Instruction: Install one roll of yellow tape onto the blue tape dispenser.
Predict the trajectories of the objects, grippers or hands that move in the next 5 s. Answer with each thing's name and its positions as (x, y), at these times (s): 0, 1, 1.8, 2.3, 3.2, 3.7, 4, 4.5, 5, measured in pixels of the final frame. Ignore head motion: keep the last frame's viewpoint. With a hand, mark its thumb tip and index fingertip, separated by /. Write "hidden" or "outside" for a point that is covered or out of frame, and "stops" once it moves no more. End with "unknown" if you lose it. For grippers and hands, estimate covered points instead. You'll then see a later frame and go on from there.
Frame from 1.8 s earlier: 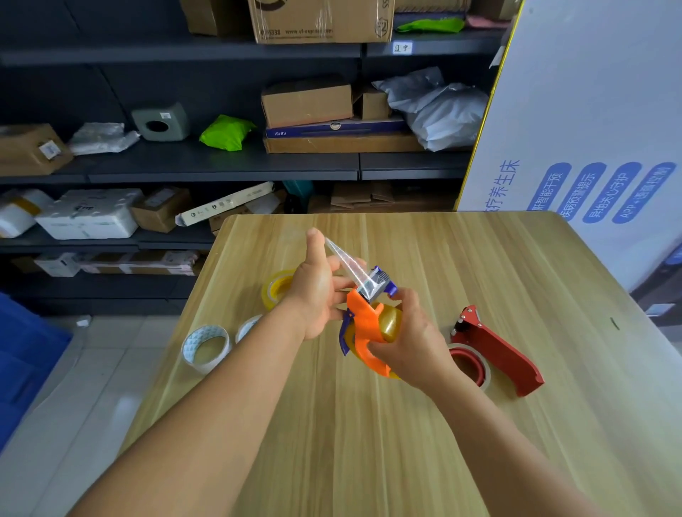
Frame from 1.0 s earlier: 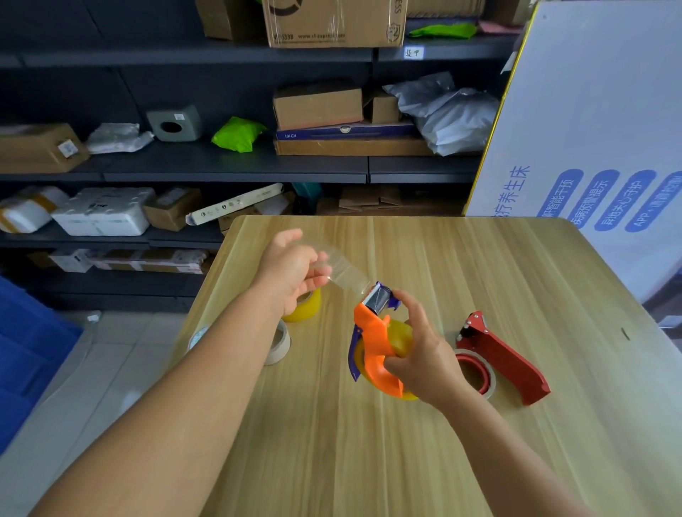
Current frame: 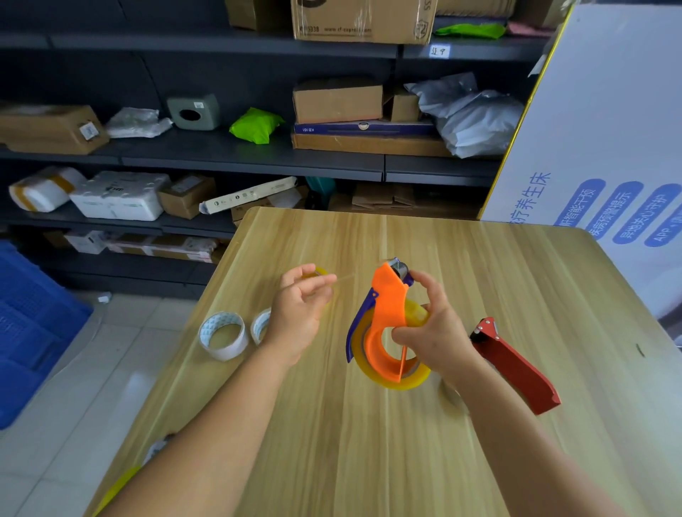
orange and blue tape dispenser with yellow tape: (386, 330) (371, 328) (369, 362) (324, 411) (303, 481) outside outside outside outside
left hand: (328, 285)/(337, 274) (360, 350)/(344, 295) (320, 364)/(324, 338) (262, 417)/(257, 415) outside/(241, 493) outside outside outside outside
right hand: (395, 336)/(405, 272) (370, 333)/(387, 274) (375, 350)/(382, 327) (328, 405)/(332, 374) (298, 471)/(304, 438) (262, 512)/(271, 474) (241, 509)/(260, 468) (209, 514)/(228, 483) (188, 505)/(216, 479)

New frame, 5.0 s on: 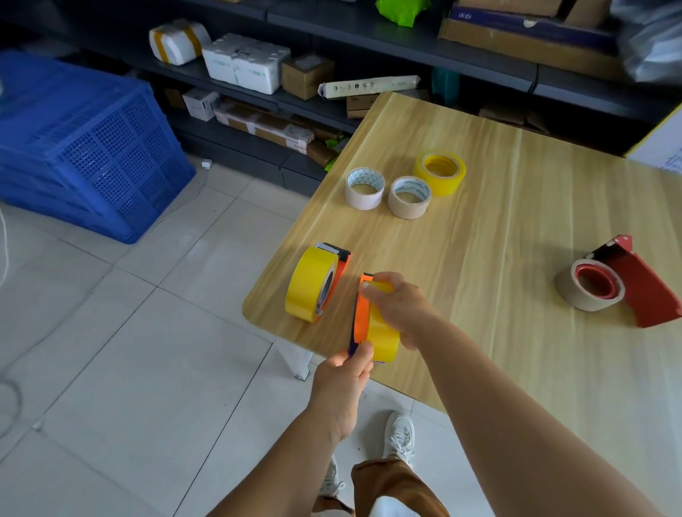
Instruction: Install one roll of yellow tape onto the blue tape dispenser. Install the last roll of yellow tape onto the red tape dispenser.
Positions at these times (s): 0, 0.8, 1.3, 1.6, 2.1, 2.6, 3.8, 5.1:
orange and blue tape dispenser with yellow tape: (374, 321) (373, 317) (378, 296) stops
red tape dispenser: (631, 282) (631, 282) (631, 282) (631, 282) (631, 282) (617, 265) (590, 272) (558, 292)
nearly empty tape roll with red core: (589, 285) (589, 285) (589, 285) (589, 285) (589, 285) (591, 285) (582, 269) (466, 223)
left hand: (370, 343)/(370, 349) (369, 328)/(372, 296) (392, 315)/(377, 262) (446, 304)/(447, 251) (565, 309)/(568, 260) (600, 304)/(593, 281) (603, 295)/(586, 239) (442, 174)/(422, 149)
right hand: (363, 276)/(372, 275) (374, 295)/(382, 287) (401, 283)/(431, 259) (466, 294)/(503, 259) (590, 302)/(618, 277) (628, 295)/(635, 266) (597, 290)/(608, 253) (460, 183)/(466, 150)

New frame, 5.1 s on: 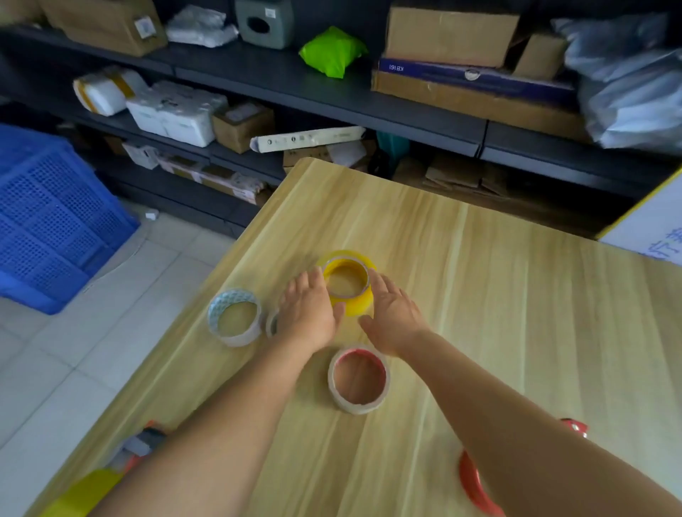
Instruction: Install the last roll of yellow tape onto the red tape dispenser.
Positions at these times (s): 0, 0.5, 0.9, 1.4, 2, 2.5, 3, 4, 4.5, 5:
red tape dispenser: (501, 474) (501, 474) (501, 474) (501, 474) (501, 474) (501, 474) (501, 474) (501, 474) (501, 474) (538, 478)
yellow tape roll: (346, 281) (358, 293) (404, 322) (468, 342) (518, 402) (538, 423) (538, 445) (527, 492) (496, 478) (499, 470)
left hand: (340, 298)/(314, 261) (337, 280)/(334, 253) (398, 294)/(404, 277) (463, 352)/(444, 316) (534, 412)/(490, 338) (525, 420)/(498, 393) (507, 401)/(498, 419) (510, 443)/(500, 396) (476, 441)/(466, 397) (445, 434)/(456, 407)
right hand: (360, 314)/(372, 263) (369, 288)/(384, 269) (424, 320)/(423, 295) (503, 358)/(506, 305) (520, 424)/(559, 396) (525, 453)/(558, 417) (531, 475)/(548, 424) (550, 459)/(558, 446) (519, 439)/(513, 423) (453, 480)/(486, 447)

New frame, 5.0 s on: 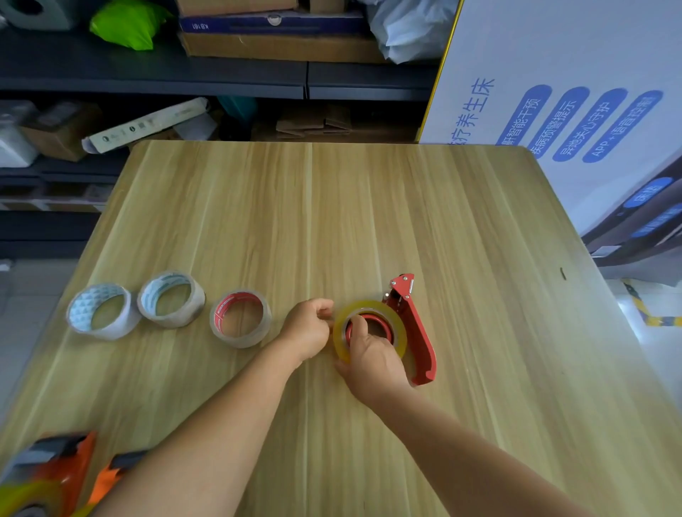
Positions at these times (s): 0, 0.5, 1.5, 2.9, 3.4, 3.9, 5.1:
red tape dispenser: (405, 328) (403, 303) (410, 360) (392, 304) (398, 284) (416, 286) (445, 328)
yellow tape roll: (369, 333) (387, 335) (438, 356) (421, 319) (424, 294) (439, 277) (498, 360)
left hand: (324, 326)/(331, 305) (363, 314)/(360, 319) (374, 308)/(371, 302) (385, 242)/(378, 256) (390, 225)/(400, 241) (410, 205)/(416, 226) (350, 208)/(354, 221)
right hand: (333, 352)/(352, 320) (396, 365)/(388, 329) (437, 375)/(424, 333) (402, 342)/(417, 283) (394, 310)/(442, 240) (396, 290)/(425, 240) (434, 332)/(445, 270)

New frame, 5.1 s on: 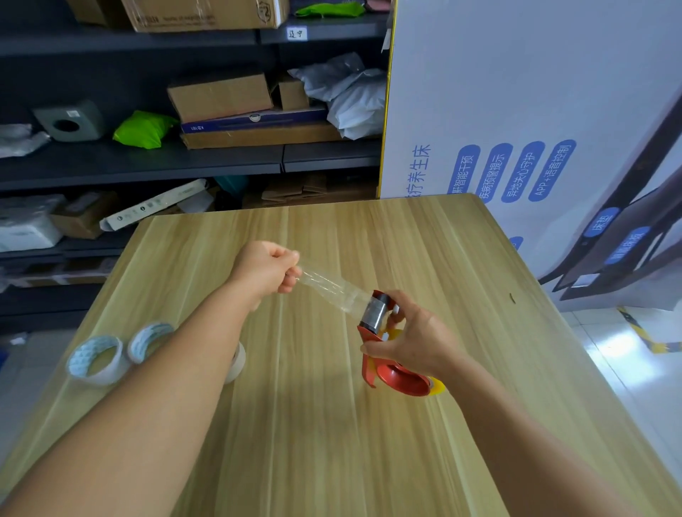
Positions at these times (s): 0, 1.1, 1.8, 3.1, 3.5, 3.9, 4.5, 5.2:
red tape dispenser: (388, 350) (371, 342) (359, 330) (350, 321) (347, 318) (331, 310) (316, 333) (236, 446)
yellow tape roll: (418, 368) (398, 359) (384, 348) (374, 342) (369, 339) (355, 330) (345, 347) (258, 431)
left hand: (292, 252)/(297, 262) (291, 307)/(295, 301) (292, 300)/(293, 295) (344, 351)/(333, 313) (344, 344)/(329, 309) (328, 331)/(320, 309) (332, 360)/(320, 343) (246, 452)/(262, 441)
right hand: (360, 346)/(373, 295) (352, 329)/(363, 289) (341, 312)/(353, 276) (328, 295)/(346, 268) (327, 284)/(349, 261) (313, 319)/(359, 240) (340, 340)/(335, 305) (230, 470)/(237, 399)

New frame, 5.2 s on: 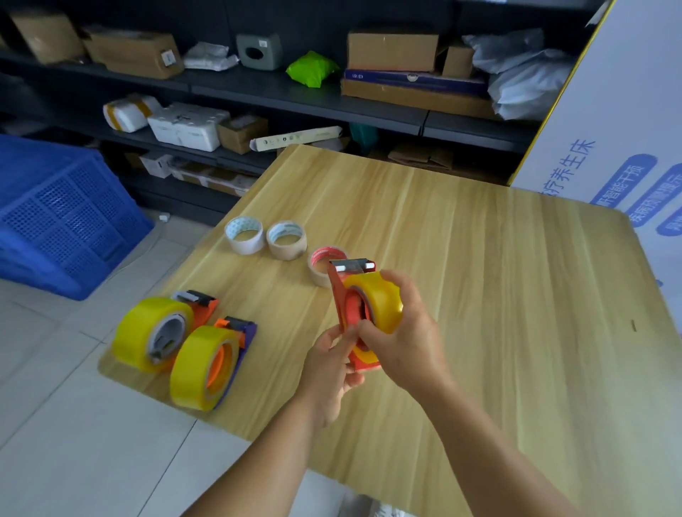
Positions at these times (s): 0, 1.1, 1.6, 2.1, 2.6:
red tape dispenser: (356, 312) (256, 400) (258, 401) (277, 394) (272, 397)
yellow tape roll: (375, 309) (276, 385) (271, 381) (282, 383) (277, 388)
left hand: (358, 323)/(365, 326) (253, 420)/(273, 393) (254, 407)/(273, 395) (266, 411)/(278, 413) (274, 406)/(276, 394)
right hand: (355, 320)/(377, 272) (261, 394)/(290, 348) (268, 385)/(283, 341) (269, 396)/(274, 353) (282, 374)/(289, 345)

